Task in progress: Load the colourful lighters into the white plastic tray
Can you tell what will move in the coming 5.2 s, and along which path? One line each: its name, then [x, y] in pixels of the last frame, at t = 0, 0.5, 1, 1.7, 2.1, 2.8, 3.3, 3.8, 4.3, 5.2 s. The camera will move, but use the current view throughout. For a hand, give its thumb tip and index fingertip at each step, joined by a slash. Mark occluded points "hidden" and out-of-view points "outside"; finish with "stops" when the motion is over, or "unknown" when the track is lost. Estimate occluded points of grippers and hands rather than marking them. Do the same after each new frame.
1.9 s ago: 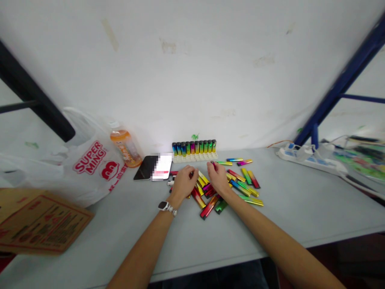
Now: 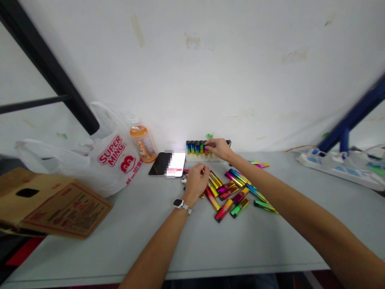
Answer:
silver and gold lighter: hidden [216, 179] [217, 179] [229, 161] [233, 166] [234, 167] [234, 166] [235, 167] [225, 158] [213, 148]
left hand: [208, 166]/[208, 175] [198, 160]/[202, 170] [198, 161]/[203, 170] [200, 161]/[204, 171] stops
right hand: [207, 147]/[204, 146] [209, 151]/[206, 142] [217, 177]/[220, 178] [223, 161]/[223, 162] [226, 163]/[230, 175] stops

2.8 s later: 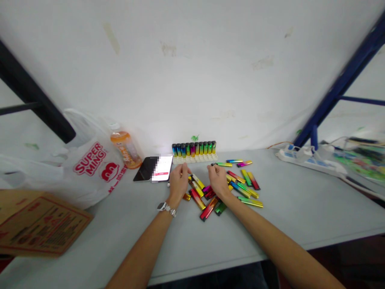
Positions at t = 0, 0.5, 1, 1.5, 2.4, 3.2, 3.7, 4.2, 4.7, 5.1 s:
silver and gold lighter: [213, 167] [213, 166] [213, 167] [206, 160] [196, 150] stops
magenta and gold lighter: hidden hidden hidden hidden hidden [216, 176] [217, 175] [208, 170] [197, 166] [207, 166]

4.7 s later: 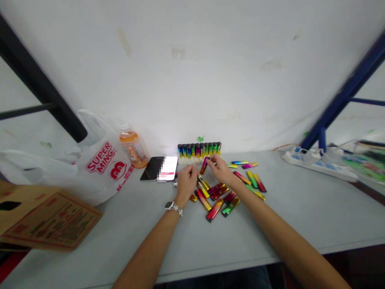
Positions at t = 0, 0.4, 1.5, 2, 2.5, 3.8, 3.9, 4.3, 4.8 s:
magenta and gold lighter: [204, 166] [214, 166] [213, 171] [214, 171] [214, 171] [216, 161] [216, 161] [215, 163] [213, 165]
red and orange lighter: [215, 210] [215, 210] [215, 210] [215, 210] [215, 210] [210, 186] [209, 186] [205, 188] [205, 188]
green and gold lighter: [230, 207] [230, 207] [230, 207] [230, 207] [230, 207] [216, 185] [216, 184] [219, 185] [223, 185]
left hand: [196, 165]/[198, 176] [196, 165]/[198, 176] [194, 164]/[198, 177] [195, 165]/[199, 176] [195, 164]/[200, 175] [218, 189]/[213, 174] [217, 188]/[213, 173] [204, 174]/[207, 173] [204, 173]/[207, 174]
right hand: [206, 161]/[208, 163] [215, 157]/[214, 163] [213, 163]/[212, 176] unknown

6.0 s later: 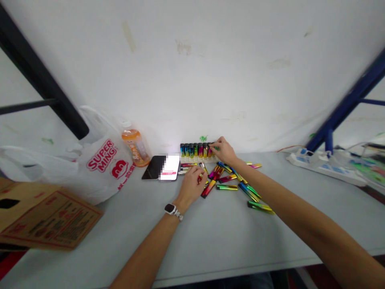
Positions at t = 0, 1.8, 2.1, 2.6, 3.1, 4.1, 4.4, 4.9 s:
silver and gold lighter: hidden hidden [216, 169] [216, 170] [216, 169] [214, 167] [208, 167] [196, 151]

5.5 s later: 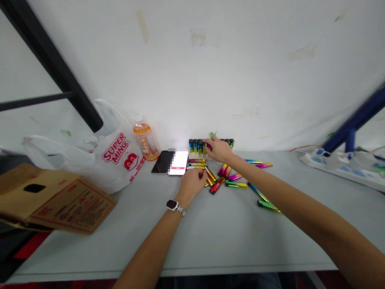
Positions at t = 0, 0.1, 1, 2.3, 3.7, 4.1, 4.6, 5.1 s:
silver and gold lighter: [197, 165] [197, 165] [196, 165] [215, 168] [213, 169] [213, 168] [215, 167] [209, 159]
left hand: [205, 172]/[203, 181] [203, 176]/[202, 184] [203, 175]/[200, 185] [223, 165]/[216, 179] [220, 166]/[216, 175] [219, 167]/[216, 172] [224, 175]/[218, 166] [213, 163]/[212, 168]
right hand: [207, 147]/[204, 142] [205, 151]/[202, 148] [201, 168]/[199, 163] [224, 163]/[225, 172] [223, 165]/[225, 177] [222, 166]/[222, 174] [216, 171]/[217, 169] [210, 152]/[207, 149]

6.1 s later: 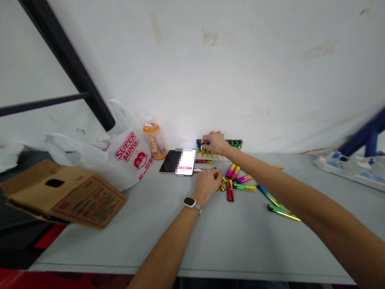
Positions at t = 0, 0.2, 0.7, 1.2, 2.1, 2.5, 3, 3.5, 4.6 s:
red and gold lighter: [204, 161] [204, 161] [203, 161] [205, 158] [220, 169] [217, 170] [216, 170] [216, 170] [215, 176]
left hand: [222, 170]/[218, 182] [221, 170]/[217, 181] [206, 173]/[205, 182] [204, 164]/[204, 168] [232, 167]/[226, 176] [226, 166]/[223, 178] [225, 165]/[222, 177] [226, 165]/[222, 178] [207, 159]/[219, 178]
right hand: [203, 146]/[202, 145] [203, 144]/[203, 144] [204, 163]/[203, 159] [207, 163]/[209, 164] [232, 168]/[231, 174] [231, 171]/[230, 178] [230, 172]/[229, 179] [229, 172]/[230, 180] [224, 180]/[216, 175]

